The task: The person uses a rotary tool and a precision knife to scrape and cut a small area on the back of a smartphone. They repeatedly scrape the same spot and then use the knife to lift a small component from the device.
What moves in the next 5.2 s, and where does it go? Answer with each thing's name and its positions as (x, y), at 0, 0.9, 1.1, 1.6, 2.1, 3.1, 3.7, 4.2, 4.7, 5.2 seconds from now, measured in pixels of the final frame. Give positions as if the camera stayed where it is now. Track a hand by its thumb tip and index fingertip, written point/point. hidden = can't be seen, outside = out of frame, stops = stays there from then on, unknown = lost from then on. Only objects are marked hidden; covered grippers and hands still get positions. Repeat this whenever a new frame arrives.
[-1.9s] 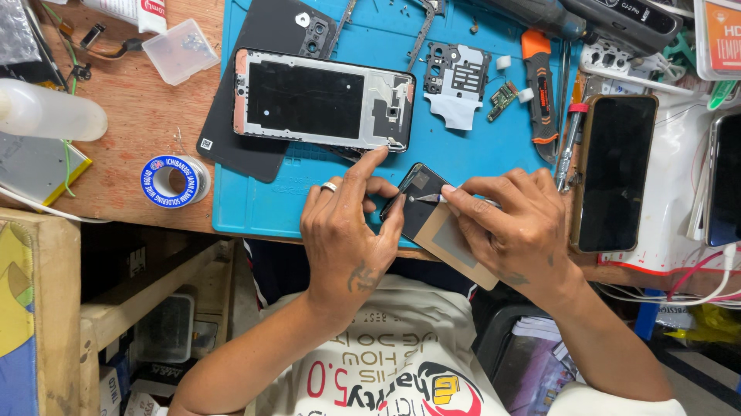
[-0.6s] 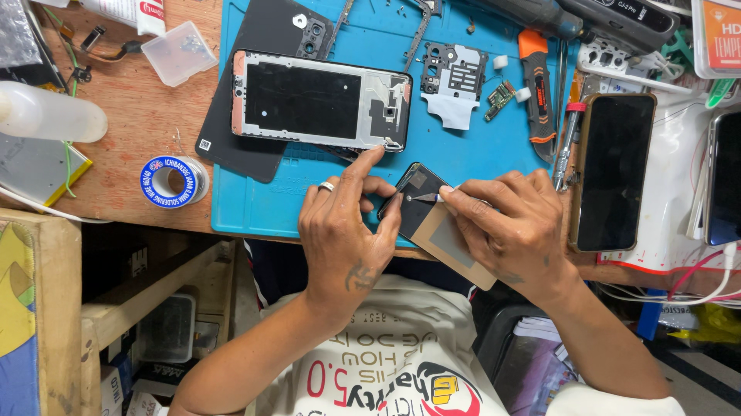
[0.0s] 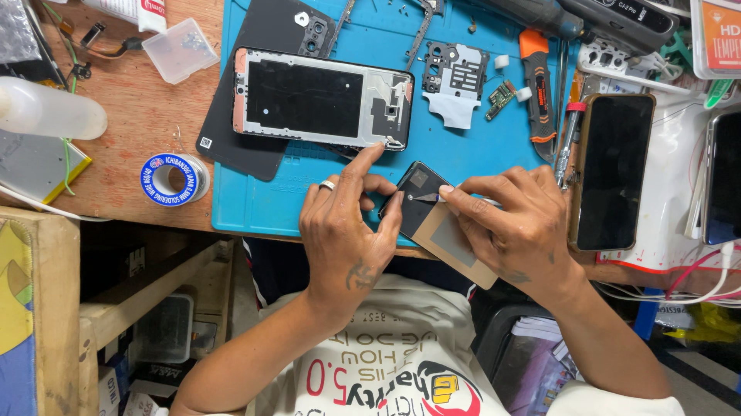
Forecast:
phone display panel with copper and black backing: (445, 225) (446, 224) (448, 224) (455, 226) (472, 245) (532, 136) (510, 287) (429, 254) (425, 242) (408, 230)
silver precision knife: (465, 199) (463, 183) (476, 162) (517, 180) (524, 199) stops
left hand: (396, 197)/(380, 146) (397, 198)/(379, 146) (401, 201)/(382, 150) (452, 281)/(486, 254) (481, 291)/(507, 275) (486, 131)/(474, 122) (489, 284)/(489, 261) (406, 342)/(356, 225) (427, 300)/(430, 209) (404, 277)/(412, 208)
right hand: (456, 209)/(444, 190) (465, 194)/(464, 177) (485, 172)/(484, 156) (517, 183)/(527, 161) (617, 221)/(632, 208) (563, 244)/(565, 200) (492, 269)/(538, 256) (451, 268)/(464, 270) (435, 264)/(440, 258) (507, 358)/(549, 335)

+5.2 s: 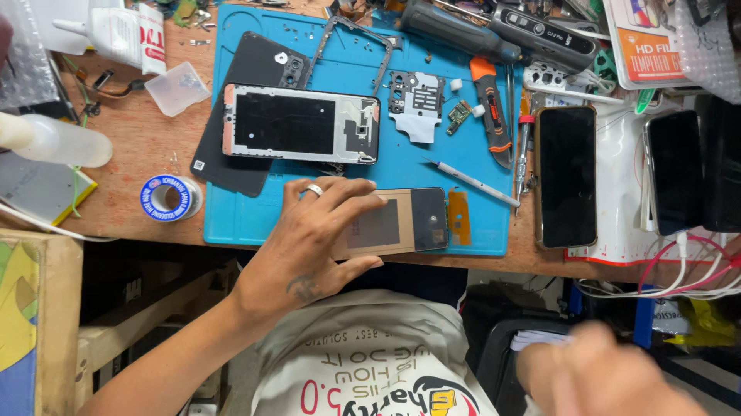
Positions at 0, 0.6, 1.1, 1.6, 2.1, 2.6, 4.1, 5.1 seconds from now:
blue-gray rotary tool: (459, 34) (459, 34) (459, 34) (459, 34) (449, 38) (657, 119) (613, 235) (564, 180)
left hand: (378, 267)/(378, 201) (367, 261)/(370, 208) (368, 255)/(374, 206) (366, 257)/(371, 212) (373, 258)/(370, 210) (411, 261)/(411, 217) (430, 256)/(426, 195) (366, 265)/(364, 195)
right hand: (469, 323)/(499, 292) (504, 240)/(524, 217) (547, 53)/(556, 9) (552, 55)/(559, 20) (448, 63)/(452, 18) (653, 151)/(636, 114) (693, 229)/(613, 210) (594, 135)/(534, 171)

